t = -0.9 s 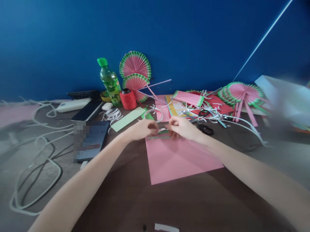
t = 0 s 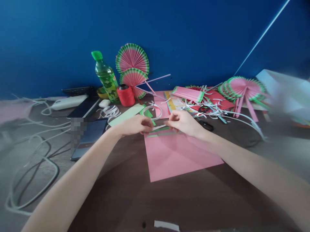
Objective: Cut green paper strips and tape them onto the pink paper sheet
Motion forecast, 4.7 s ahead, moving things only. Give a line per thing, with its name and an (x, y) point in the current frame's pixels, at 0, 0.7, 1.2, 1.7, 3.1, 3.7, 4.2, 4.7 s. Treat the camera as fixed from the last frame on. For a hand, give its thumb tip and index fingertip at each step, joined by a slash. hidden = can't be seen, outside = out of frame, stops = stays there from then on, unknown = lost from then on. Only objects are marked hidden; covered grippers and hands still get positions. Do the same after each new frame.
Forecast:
long pale green paper strip: (160, 127) (158, 131) (158, 130) (159, 133) (161, 135) stops
right hand: (165, 123)/(171, 125) (162, 130)/(169, 129) (163, 127)/(170, 128) (166, 129)/(172, 130) (168, 133)/(171, 133) stops

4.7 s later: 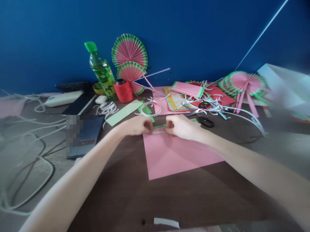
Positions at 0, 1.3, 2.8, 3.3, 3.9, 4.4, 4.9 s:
long pale green paper strip: (159, 132) (158, 132) (159, 127) (160, 121) (157, 117) (157, 119) (158, 120)
left hand: (152, 134)/(151, 133) (150, 134)/(146, 133) (153, 129)/(155, 131) (152, 126)/(152, 129) (155, 122)/(152, 122) (154, 123)/(153, 123) (156, 125)/(154, 124)
right hand: (167, 130)/(170, 130) (168, 130)/(171, 130) (163, 124)/(168, 124) (170, 124)/(169, 123) (167, 127)/(165, 131) (159, 127)/(157, 128) (164, 118)/(161, 121)

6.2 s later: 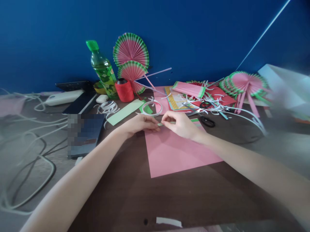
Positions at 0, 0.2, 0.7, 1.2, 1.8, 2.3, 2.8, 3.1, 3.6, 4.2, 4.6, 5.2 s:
long pale green paper strip: (160, 124) (160, 125) (160, 125) (160, 125) (161, 125) (162, 123) (163, 125) (163, 125) (163, 125) (166, 126) (167, 125) (166, 119)
left hand: (158, 127)/(160, 126) (159, 127)/(160, 126) (159, 127)/(160, 127) (159, 127)/(160, 127) (162, 127)/(160, 129) (159, 126)/(158, 127) (159, 126)/(158, 127) (159, 127)/(158, 128) (157, 126)/(157, 128) (162, 127)/(164, 124) (163, 127)/(160, 127) (160, 121)/(159, 123)
right hand: (163, 123)/(164, 125) (163, 123)/(164, 125) (164, 123)/(164, 125) (164, 124)/(165, 125) (163, 124)/(164, 126) (165, 121)/(165, 122) (169, 124)/(165, 124) (170, 124)/(167, 125) (172, 125)/(170, 127) (171, 126)/(169, 128) (172, 127)/(170, 128) (176, 120)/(171, 121)

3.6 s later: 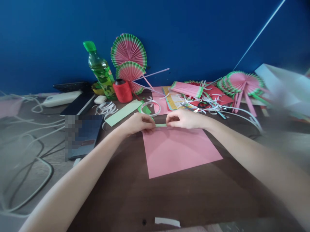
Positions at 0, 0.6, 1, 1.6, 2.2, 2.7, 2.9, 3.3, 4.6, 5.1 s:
long pale green paper strip: (161, 125) (165, 126) (165, 125) (164, 120) (167, 119) (164, 126) (163, 129) (162, 131) stops
roll of white double-sided tape: (150, 108) (150, 108) (150, 108) (150, 108) (150, 108) (150, 108) (150, 108) (150, 108) (150, 108) (152, 102)
left hand: (156, 127)/(155, 128) (160, 127)/(163, 124) (161, 127)/(159, 128) (159, 122)/(158, 123) (158, 121)/(156, 126) (155, 131)/(153, 134) (152, 135)/(145, 137) (148, 137)/(136, 139) (137, 114)/(139, 109) (150, 112)/(150, 112)
right hand: (170, 125)/(168, 127) (169, 126)/(167, 129) (170, 127)/(168, 128) (174, 120)/(169, 121) (173, 124)/(166, 120) (174, 126)/(175, 128) (175, 129)/(180, 129) (178, 127)/(184, 128) (175, 114)/(181, 118) (168, 111)/(165, 103)

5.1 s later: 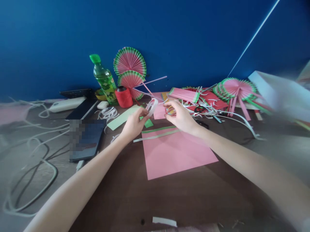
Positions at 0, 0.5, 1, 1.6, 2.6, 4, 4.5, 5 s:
long pale green paper strip: (159, 135) (159, 135) (159, 135) (159, 135) (159, 135) (159, 135) (159, 135) (168, 135)
roll of white double-sided tape: (151, 108) (155, 114) (159, 115) (160, 118) (149, 119) (137, 116) stops
short piece of white tape: hidden hidden hidden hidden (161, 113) (161, 119) (162, 122) (165, 127)
left hand: (149, 117)/(149, 117) (155, 129)/(160, 123) (157, 127)/(161, 126) (157, 124)/(157, 127) (150, 118)/(152, 124) (157, 118)/(156, 122) (157, 123)/(155, 128) (161, 133)/(162, 131)
right hand: (166, 115)/(163, 108) (161, 121)/(161, 106) (169, 115)/(168, 100) (169, 107)/(174, 105) (167, 108)/(170, 110) (166, 115)/(165, 118) (183, 126)/(181, 125) (187, 130)/(183, 131)

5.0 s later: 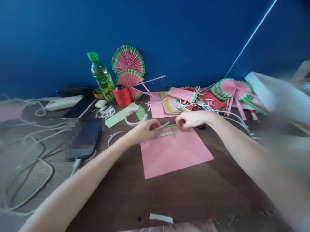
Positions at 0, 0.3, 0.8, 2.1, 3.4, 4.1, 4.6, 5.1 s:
long pale green paper strip: (166, 133) (167, 132) (158, 125) (165, 128) (165, 127) (165, 126) stops
short piece of white tape: (162, 126) (161, 127) (152, 111) (167, 127) (167, 127) (166, 125) stops
left hand: (159, 132)/(159, 130) (159, 134)/(159, 130) (156, 116)/(155, 120) (163, 127)/(160, 132) (163, 127)/(157, 132) (162, 127)/(159, 127) (160, 125)/(161, 128) (159, 125)/(160, 128)
right hand: (184, 129)/(181, 130) (181, 128)/(180, 128) (170, 123)/(170, 123) (170, 125)/(168, 124) (170, 126)/(169, 122) (171, 125)/(171, 119) (172, 124)/(172, 120) (174, 122)/(173, 119)

